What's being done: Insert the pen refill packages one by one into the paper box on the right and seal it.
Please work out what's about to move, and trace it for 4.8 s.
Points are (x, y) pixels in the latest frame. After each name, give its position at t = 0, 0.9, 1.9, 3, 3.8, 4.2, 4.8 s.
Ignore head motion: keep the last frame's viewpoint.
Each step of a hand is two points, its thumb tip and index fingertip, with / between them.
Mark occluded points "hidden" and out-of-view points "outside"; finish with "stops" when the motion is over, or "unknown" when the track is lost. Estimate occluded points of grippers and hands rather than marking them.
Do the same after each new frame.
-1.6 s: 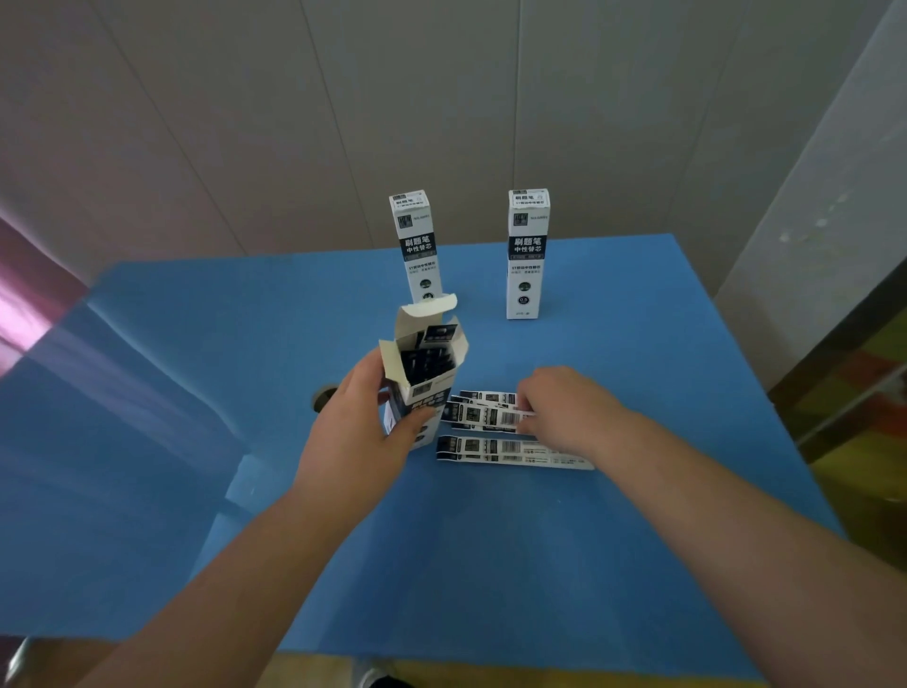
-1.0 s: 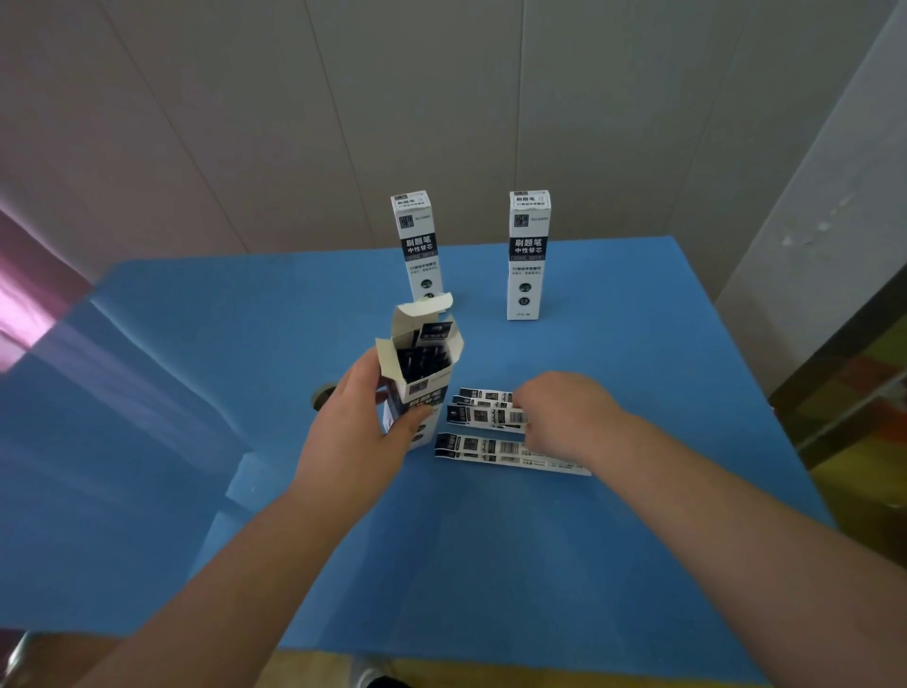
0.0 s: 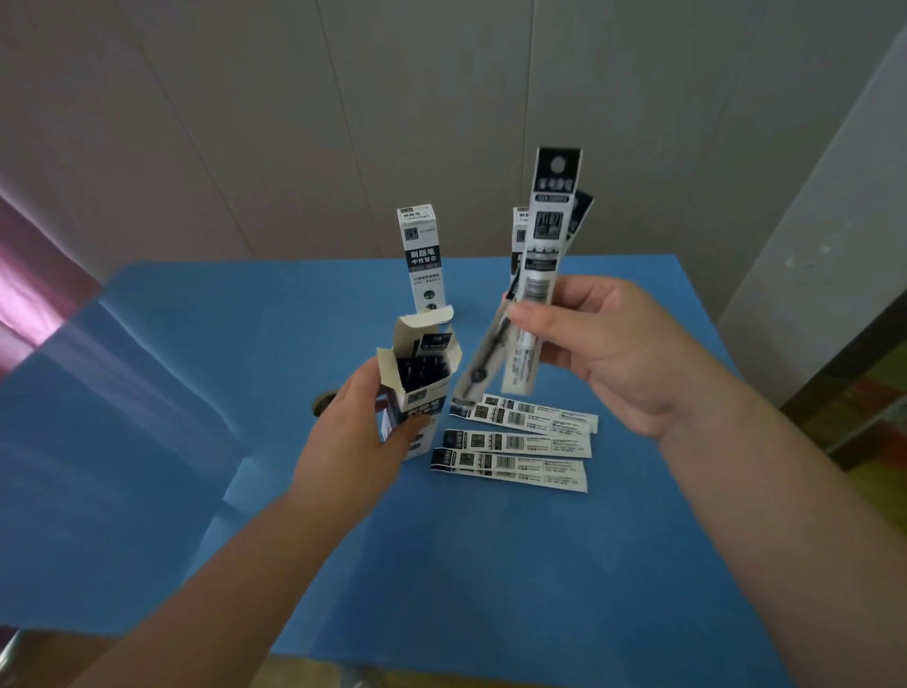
pair of pen refill packages: (533, 279) (460, 337) hidden hidden hidden hidden hidden
pair of pen refill packages: (526, 417) (526, 417) (526, 417) (496, 438) (493, 270) (425, 275) (398, 343)
left hand: (420, 415)/(406, 364) (435, 419)/(430, 365) (427, 414)/(418, 363) (424, 416)/(418, 371) (424, 418)/(416, 362) (425, 420)/(423, 370) (427, 422)/(424, 371)
right hand: (516, 315)/(498, 311) (433, 362)/(440, 365) (520, 395)/(529, 365) (527, 421)/(529, 420) (505, 296)/(502, 276) (451, 305)/(456, 312) (423, 362)/(429, 357)

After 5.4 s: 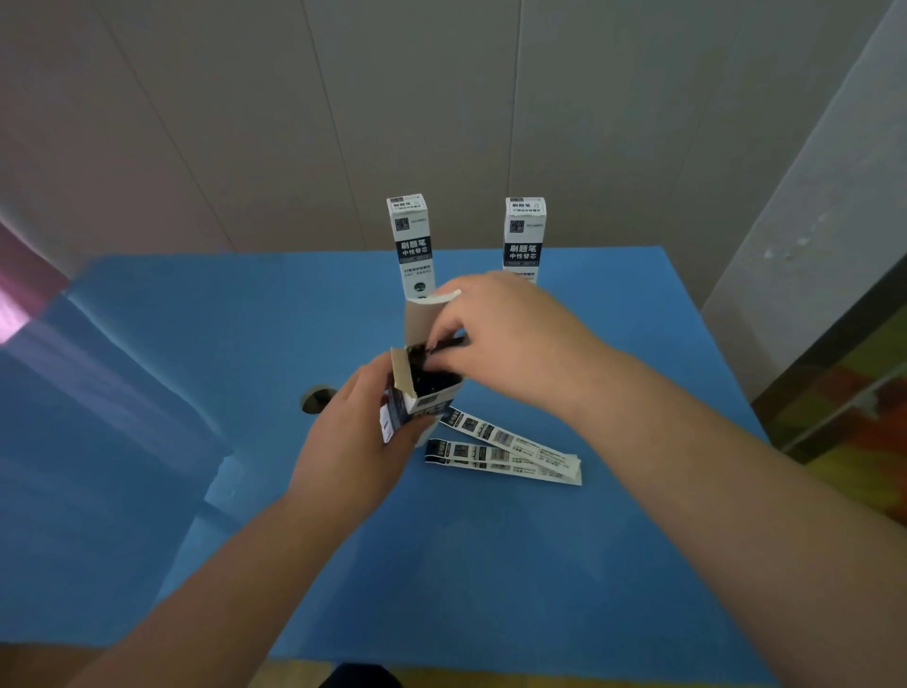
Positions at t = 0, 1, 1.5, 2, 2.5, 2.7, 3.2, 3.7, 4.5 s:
bunch of three pen refill packages: (506, 451) (501, 453) (511, 404) (553, 259) (447, 292) (447, 306) (445, 317) (449, 347) hidden
left hand: (429, 414)/(426, 363) (414, 408)/(405, 361) (410, 411)/(397, 361) (419, 410)/(411, 353) (424, 414)/(420, 365) (425, 413)/(421, 361) (425, 413)/(426, 361) (431, 416)/(417, 360) (432, 412)/(425, 363)
right hand: (419, 355)/(428, 359) (521, 457)/(527, 455) (500, 424)/(505, 420) (501, 299)/(501, 289) (424, 330)/(418, 316) (421, 341)/(414, 322) (414, 336)/(424, 312) (437, 351)/(440, 355) (440, 355)/(431, 371)

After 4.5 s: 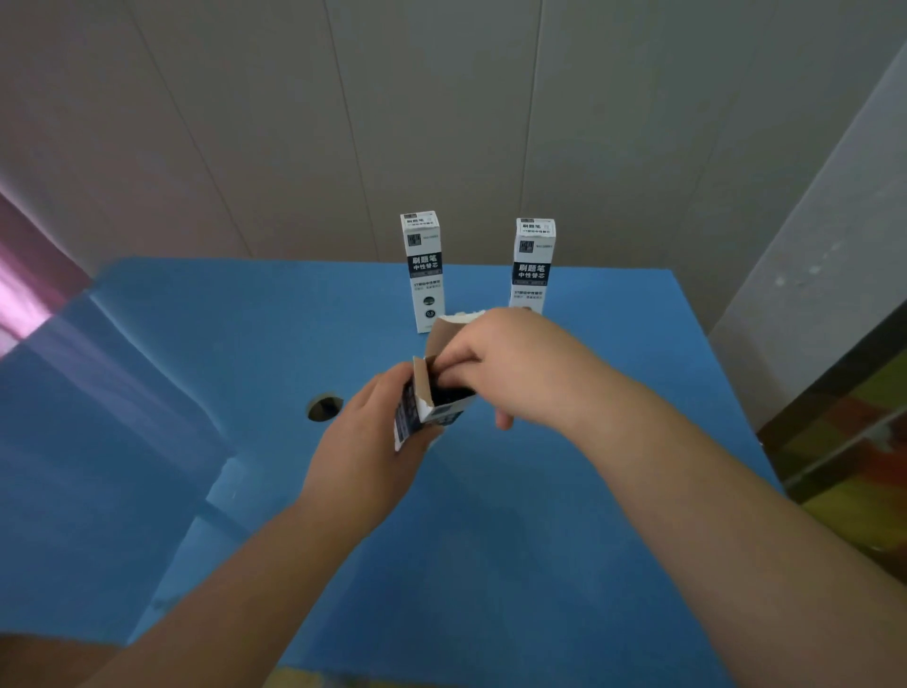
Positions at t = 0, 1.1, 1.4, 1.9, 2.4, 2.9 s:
white and black paper refill box: (434, 399) (456, 413) (457, 410) (457, 404) (530, 368) (634, 310)
left hand: (435, 426)/(430, 377) (431, 379)/(448, 344) (437, 386)/(452, 359) (452, 410)/(436, 338) (517, 412)/(524, 374) (616, 353)/(619, 323)
right hand: (445, 371)/(435, 385) (472, 385)/(454, 353) (477, 369)/(470, 360) (461, 395)/(465, 341) (533, 400)/(529, 356) (630, 343)/(628, 308)

